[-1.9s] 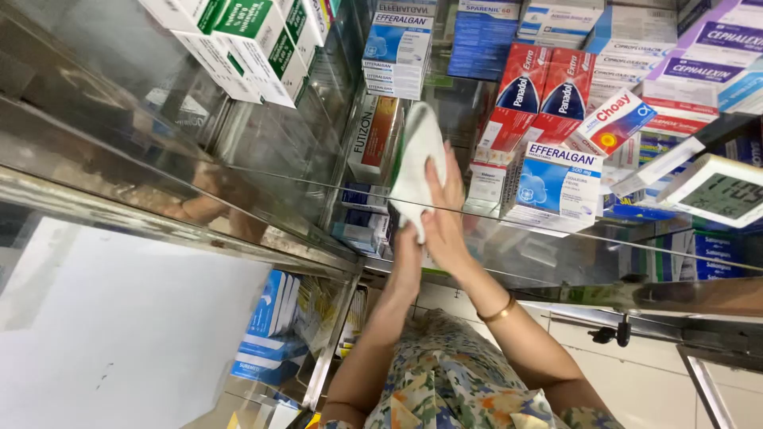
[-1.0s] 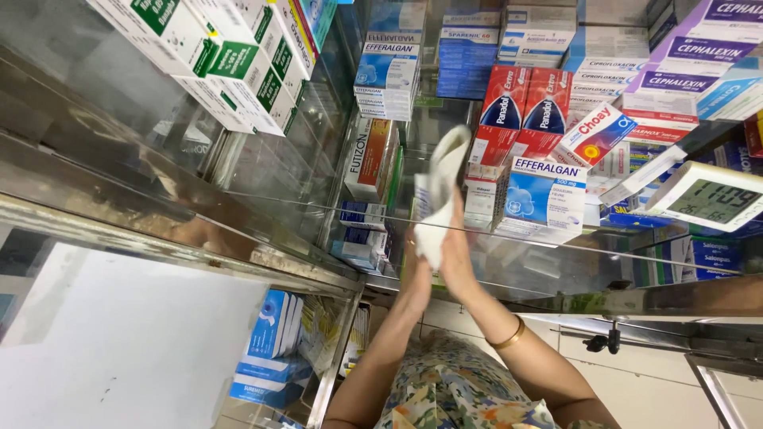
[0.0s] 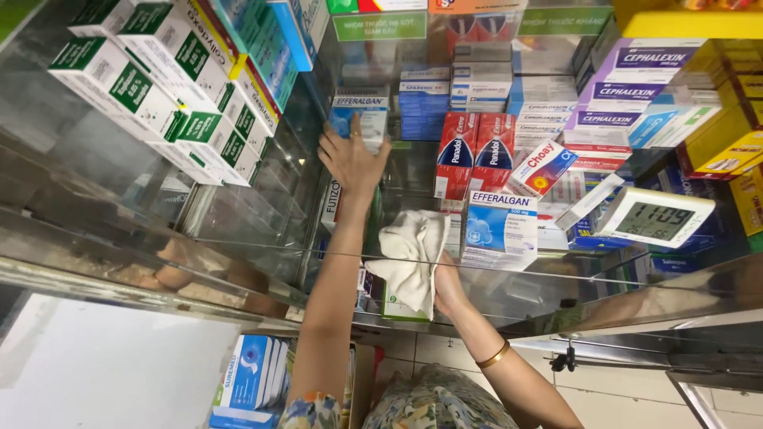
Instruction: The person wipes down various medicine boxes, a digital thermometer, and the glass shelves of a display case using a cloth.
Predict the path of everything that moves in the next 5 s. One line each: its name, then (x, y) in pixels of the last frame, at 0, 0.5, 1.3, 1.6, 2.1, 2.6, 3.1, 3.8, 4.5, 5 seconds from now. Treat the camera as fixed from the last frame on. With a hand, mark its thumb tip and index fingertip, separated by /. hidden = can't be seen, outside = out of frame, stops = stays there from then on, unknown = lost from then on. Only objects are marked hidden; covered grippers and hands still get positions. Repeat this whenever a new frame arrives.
white cleaning cloth: (409, 256) (414, 256) (394, 262) (438, 248) (379, 234) (391, 245) (368, 226) (363, 267) (384, 254) (434, 224)
blue and white Efferalgan box: (502, 224) (502, 224) (463, 218) (364, 243) (368, 252) (372, 260) (376, 267) hidden hidden (426, 285)
left hand: (387, 139)/(355, 113) (421, 134)/(370, 92) (491, 251)/(452, 188) (394, 257)/(341, 222) (413, 286)/(333, 251) (404, 278)/(329, 253) (408, 283)/(333, 245) (360, 284)/(377, 259) (384, 285)/(389, 265) (428, 321)/(410, 266)
right hand: (432, 243)/(418, 239) (433, 240)/(416, 235) (447, 261)/(430, 244) (451, 261)/(453, 239) (356, 259)/(350, 227) (377, 271)/(368, 237) (370, 240)/(378, 218) (360, 291)/(364, 240) (391, 279)/(400, 240) (431, 233)/(437, 219)

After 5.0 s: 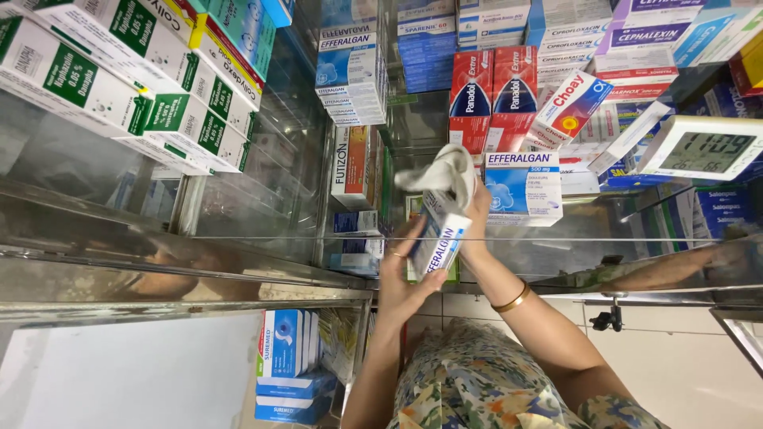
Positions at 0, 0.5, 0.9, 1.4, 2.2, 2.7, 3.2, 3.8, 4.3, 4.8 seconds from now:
white cleaning cloth: (444, 174) (428, 222) (428, 215) (401, 212) (451, 206) (440, 197) (380, 204) (387, 209) (382, 193) (384, 220)
blue and white Efferalgan box: (441, 238) (357, 76) (348, 45) (341, 45) stops
blue and white Efferalgan box: (522, 186) (522, 186) (522, 186) (522, 186) (383, 179) (400, 220) hidden hidden (384, 230) (405, 237)
left hand: (446, 272)/(423, 219) (382, 88)/(344, 68) (378, 54)/(345, 36) (519, 220)/(528, 145) (394, 216)/(362, 145) (384, 261)/(385, 193) (436, 250)/(351, 228) (420, 243)/(342, 225) (414, 243)/(343, 209) (397, 249)/(408, 223)
right hand: (441, 184)/(447, 168) (447, 209)/(431, 207) (441, 207)/(427, 206) (434, 220)/(431, 206) (459, 215)/(457, 203) (462, 207)/(453, 188) (372, 226)/(359, 198) (378, 244)/(362, 210) (391, 190)/(396, 173) (391, 237)/(384, 190)

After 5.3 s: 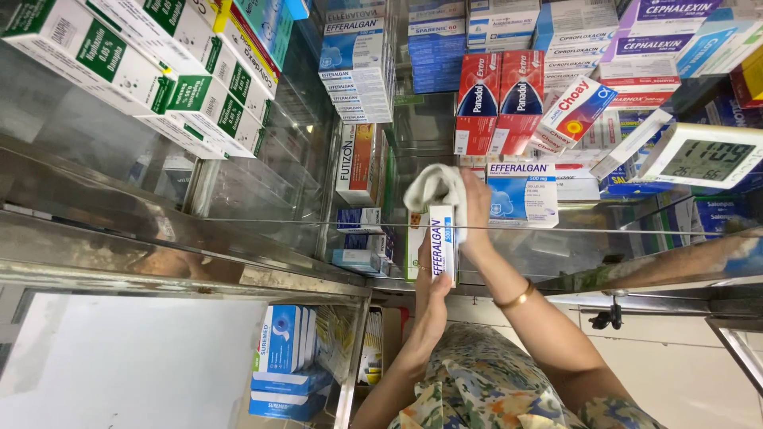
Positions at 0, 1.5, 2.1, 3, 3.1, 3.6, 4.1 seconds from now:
white cleaning cloth: (435, 188) (431, 228) (433, 228) (438, 252) (441, 271) (437, 208) (419, 216)
blue and white Efferalgan box: (441, 242) (367, 71) (351, 35) stops
blue and white Efferalgan box: (521, 194) (521, 194) (521, 194) (542, 197) (505, 200) (415, 235) (411, 252)
left hand: (443, 272)/(433, 227) (402, 95)/(375, 61) (410, 53)/(360, 16) (499, 244)/(541, 151) (479, 247)/(489, 151) (415, 266)/(410, 195) (443, 270)/(381, 212)
right hand: (461, 175)/(443, 187) (461, 207)/(435, 206) (458, 207)/(432, 205) (464, 218)/(454, 206) (461, 222)/(451, 204) (442, 218)/(437, 193) (415, 234)/(423, 204)

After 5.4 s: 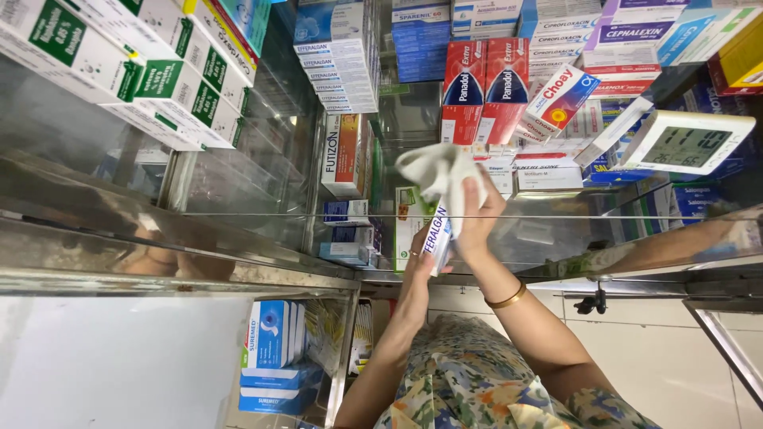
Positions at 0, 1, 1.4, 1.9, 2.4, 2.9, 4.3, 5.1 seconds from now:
white cleaning cloth: (444, 176) (485, 189) (447, 206) (442, 204) (445, 203) (468, 198) (421, 172) (401, 201)
blue and white Efferalgan box: (439, 236) (415, 194) (349, 14) (344, 3) (331, 10) stops
red Panadol Extra boxes: (463, 92) (463, 92) (463, 92) (463, 92) (465, 91) (434, 121) (425, 215) (382, 182)
left hand: (427, 251)/(431, 222) (426, 231)/(393, 186) (384, 21)/outside (375, 16)/outside (493, 117)/(469, 45) (425, 130)/(418, 99) (462, 239)/(386, 191) (407, 225)/(370, 197)
right hand: (464, 183)/(459, 172) (507, 181)/(495, 167) (478, 193)/(459, 197) (469, 191)/(450, 194) (475, 190)/(454, 194) (506, 193)/(486, 180) (444, 167)/(429, 160) (421, 218)/(410, 173)

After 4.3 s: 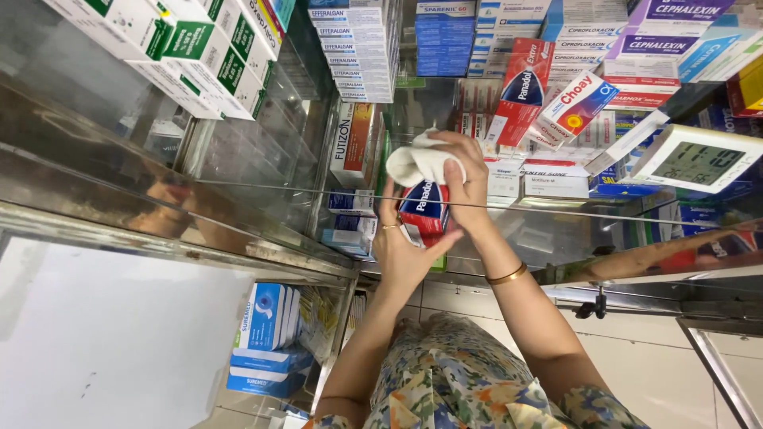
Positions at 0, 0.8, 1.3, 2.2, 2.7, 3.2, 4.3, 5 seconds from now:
white cleaning cloth: (423, 162) (401, 190) (420, 204) (394, 222) (372, 218) (410, 215) (471, 147) (451, 173)
red Panadol Extra boxes: (423, 205) (383, 171) (379, 162) (330, 96) (342, 99) stops
red Panadol Extra boxes: (520, 93) (520, 93) (520, 93) (520, 93) (520, 93) (487, 107) (439, 186) (415, 198)
left hand: (457, 232)/(386, 177) (404, 216)/(370, 185) (409, 198)/(356, 161) (337, 133)/(320, 105) (517, 145)/(482, 91) (471, 116)/(467, 84) (458, 218)/(425, 170) (398, 207)/(346, 150)
right hand: (446, 158)/(431, 151) (419, 207)/(412, 163) (417, 200)/(407, 190) (374, 265)/(378, 212) (379, 248)/(366, 212) (399, 246)/(395, 225) (471, 164)/(438, 166) (461, 180)/(438, 176)

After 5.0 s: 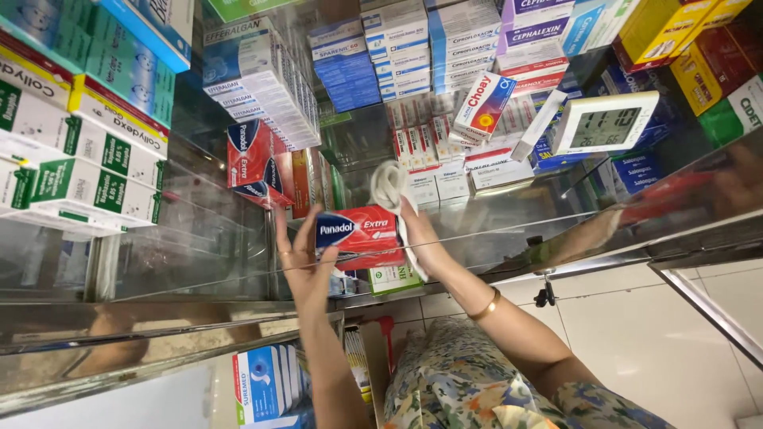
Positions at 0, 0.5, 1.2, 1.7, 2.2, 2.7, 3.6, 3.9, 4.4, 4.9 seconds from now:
white cleaning cloth: (393, 197) (358, 200) (359, 271) (400, 231) (370, 225) (397, 250) (392, 241) (392, 240) (448, 241) (451, 238)
red Panadol Extra boxes: (359, 236) (364, 261) (330, 243) (368, 283) (363, 284) (336, 238) (215, 125) stops
Alpha Choay medicine boxes: (483, 106) (483, 106) (483, 106) (483, 106) (483, 106) (483, 106) (483, 106) (483, 106) (483, 110) (426, 149)
left hand: (344, 249)/(281, 209) (354, 269)/(319, 226) (379, 306)/(317, 252) (412, 311)/(311, 279) (411, 312)/(306, 285) (341, 268)/(308, 241) (235, 141)/(172, 127) (331, 136)/(283, 120) (486, 148)/(437, 87) (412, 188)/(377, 131)
right hand: (403, 201)/(383, 202) (369, 221)/(356, 224) (368, 263)/(343, 259) (406, 204)/(377, 201) (433, 236)/(372, 255) (405, 212)/(379, 222) (406, 223)/(384, 224) (405, 220)/(379, 223) (456, 248)/(452, 232) (459, 242)/(453, 226)

